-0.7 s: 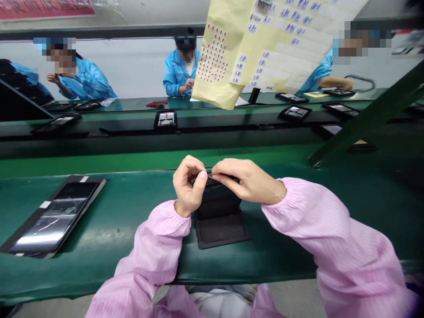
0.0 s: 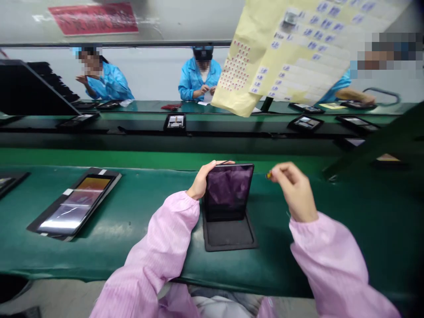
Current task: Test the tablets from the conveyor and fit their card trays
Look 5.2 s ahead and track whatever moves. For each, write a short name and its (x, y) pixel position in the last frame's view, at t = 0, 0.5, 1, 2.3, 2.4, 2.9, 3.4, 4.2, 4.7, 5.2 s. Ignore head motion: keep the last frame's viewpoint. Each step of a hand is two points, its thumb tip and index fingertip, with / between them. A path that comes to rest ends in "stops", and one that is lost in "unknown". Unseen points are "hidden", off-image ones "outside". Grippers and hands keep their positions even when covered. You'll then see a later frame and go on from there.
black tablet with dark screen: (228, 191) (225, 190) (225, 192) (223, 199) (223, 199) (223, 201) (223, 201) (225, 209) (224, 217) (274, 204)
black foam tray: (229, 229) (229, 229) (229, 229) (229, 229) (229, 229) (229, 229) (229, 229) (229, 229) (229, 223) (301, 224)
small test card with orange tab: (270, 175) hidden hidden hidden hidden hidden hidden (263, 210) stops
left hand: (214, 159)/(230, 163) (209, 157)/(224, 157) (208, 158)/(225, 158) (200, 152)/(223, 154) (200, 153)/(222, 153) (199, 153)/(217, 152) (200, 154)/(218, 152) (208, 169)/(217, 170) (212, 181)/(204, 175) (257, 158)/(242, 146)
right hand: (270, 170)/(270, 176) (242, 189)/(245, 174) (236, 191)/(244, 175) (237, 200)/(251, 178) (237, 200)/(251, 178) (237, 200)/(250, 179) (238, 198)/(250, 179) (233, 250)/(239, 213) (233, 252)/(239, 223) (290, 271)/(302, 241)

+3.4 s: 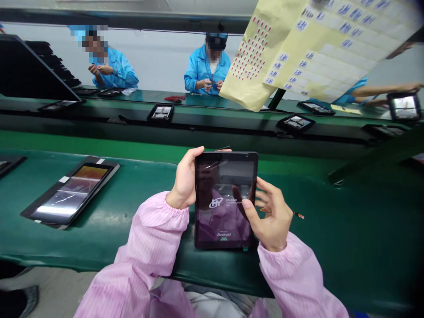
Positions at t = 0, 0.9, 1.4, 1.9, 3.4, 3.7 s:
black tablet with dark screen: (226, 201) (226, 207) (223, 215) (282, 208) hidden hidden
black foam tray: (229, 227) (229, 227) (231, 224) (341, 246) hidden hidden
left hand: (203, 148)/(223, 148) (210, 165)/(220, 167) (213, 178)/(205, 171) (267, 157)/(250, 142) unknown
right hand: (242, 199)/(257, 178) (231, 250)/(239, 213) (230, 251)/(238, 222) (293, 280)/(312, 252) unknown

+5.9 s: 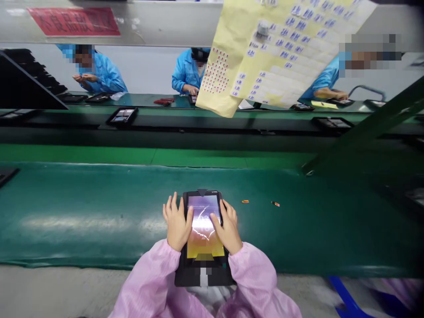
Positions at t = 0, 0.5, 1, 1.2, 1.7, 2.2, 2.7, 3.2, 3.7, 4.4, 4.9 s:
tablet with colourful screen: (204, 228) (215, 214) (210, 205) (213, 204) (214, 209) (209, 211) (208, 210) (208, 211) (208, 209) (209, 211) (209, 195)
black foam pad with white tape: (204, 267) (211, 243) stops
small test card with orange tab: (245, 201) (245, 201) (245, 201) (246, 201) (248, 185) (209, 189) (207, 190) (207, 190) (207, 191) (206, 189) (204, 160)
left hand: (192, 208)/(187, 197) (197, 191)/(198, 182) (203, 191)/(201, 175) (213, 190)/(213, 181) (204, 185)/(205, 182) (199, 189)/(198, 186) (199, 191)/(198, 188) (199, 190)/(198, 188) (199, 191)/(198, 188) (200, 189)/(199, 187) (190, 166)/(209, 170)
right hand: (213, 213)/(218, 198) (230, 210)/(236, 191) (233, 212)/(238, 189) (249, 200)/(244, 196) (250, 187)/(250, 188) (210, 191)/(204, 186) (205, 192)/(206, 197) (205, 193)/(209, 200) (204, 196)/(207, 196) (205, 194)/(207, 191) (229, 193)/(233, 179)

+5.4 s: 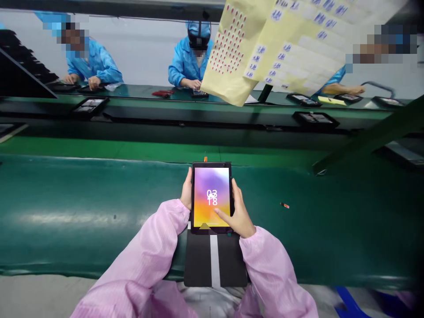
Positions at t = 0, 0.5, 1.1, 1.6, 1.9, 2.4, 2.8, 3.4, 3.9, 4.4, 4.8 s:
tablet with colourful screen: (212, 198) (213, 198) (212, 198) (213, 198) (212, 199) (213, 198) (215, 198) (209, 206) stops
small test card with orange tab: (206, 159) (206, 160) (206, 160) (206, 160) (206, 160) (207, 160) (210, 159) (202, 176) stops
left hand: (192, 168)/(214, 172) (191, 169)/(217, 176) (192, 169)/(217, 175) (191, 168)/(216, 174) (191, 168)/(216, 174) (191, 169)/(215, 174) (192, 168)/(215, 175) (185, 187)/(204, 190) (184, 187)/(204, 190) (184, 188)/(201, 197) (184, 187)/(202, 194)
right hand: (216, 208)/(234, 179) (213, 216)/(236, 182) (216, 206)/(241, 176) (228, 195)/(240, 177) (228, 195)/(237, 178) (228, 195)/(236, 178) (240, 183)/(247, 167) (212, 176)/(212, 178) (210, 178)/(213, 181) (210, 181)/(213, 181) (211, 177)/(210, 180)

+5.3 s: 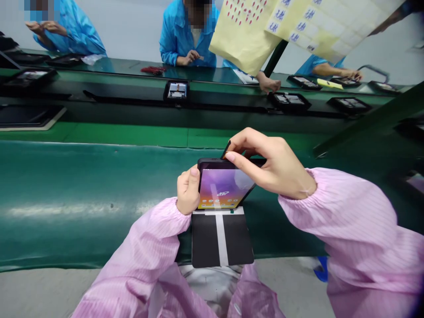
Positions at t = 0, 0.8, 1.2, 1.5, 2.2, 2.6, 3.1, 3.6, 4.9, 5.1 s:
small test card with orange tab: (227, 153) (231, 138) (258, 195) (259, 195) stops
left hand: (193, 169)/(210, 179) (192, 162)/(211, 164) (202, 160)/(223, 167) (201, 162)/(222, 167) (199, 164)/(217, 165) stops
right hand: (228, 157)/(228, 159) (240, 129)/(241, 133) (263, 190)/(265, 191) (229, 202)/(234, 179) (203, 221)/(212, 195) (223, 211)/(228, 191) (206, 221)/(211, 196) (230, 208)/(241, 187) (233, 213)/(247, 190) (216, 217)/(230, 192)

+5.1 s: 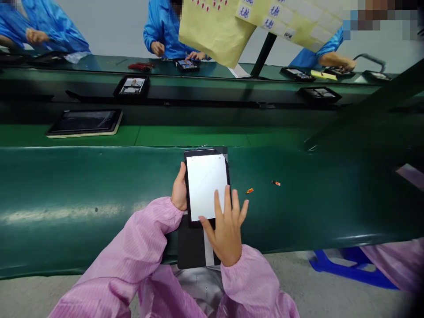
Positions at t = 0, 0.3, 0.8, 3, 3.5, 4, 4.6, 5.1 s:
tablet with colourful screen: (208, 187) (208, 188) (204, 209) (279, 112) stops
black foam pad with white tape: (201, 238) (201, 238) (210, 253) (286, 126) stops
black tablet with boot logo: hidden hidden hidden (190, 192) (206, 201) (207, 201) (211, 197) (205, 172)
black foam tray with white tag: hidden hidden hidden (191, 195) (211, 213) (210, 209) (211, 220) (211, 220)
left hand: (184, 162)/(203, 162) (185, 162)/(205, 164) (192, 191)/(180, 173) unknown
right hand: (200, 217)/(214, 191) (200, 226)/(205, 199) (232, 231)/(247, 204) (232, 204)/(223, 198) (252, 226)/(242, 218) (237, 203)/(229, 194) (247, 196)/(233, 187) (241, 152)/(216, 150)

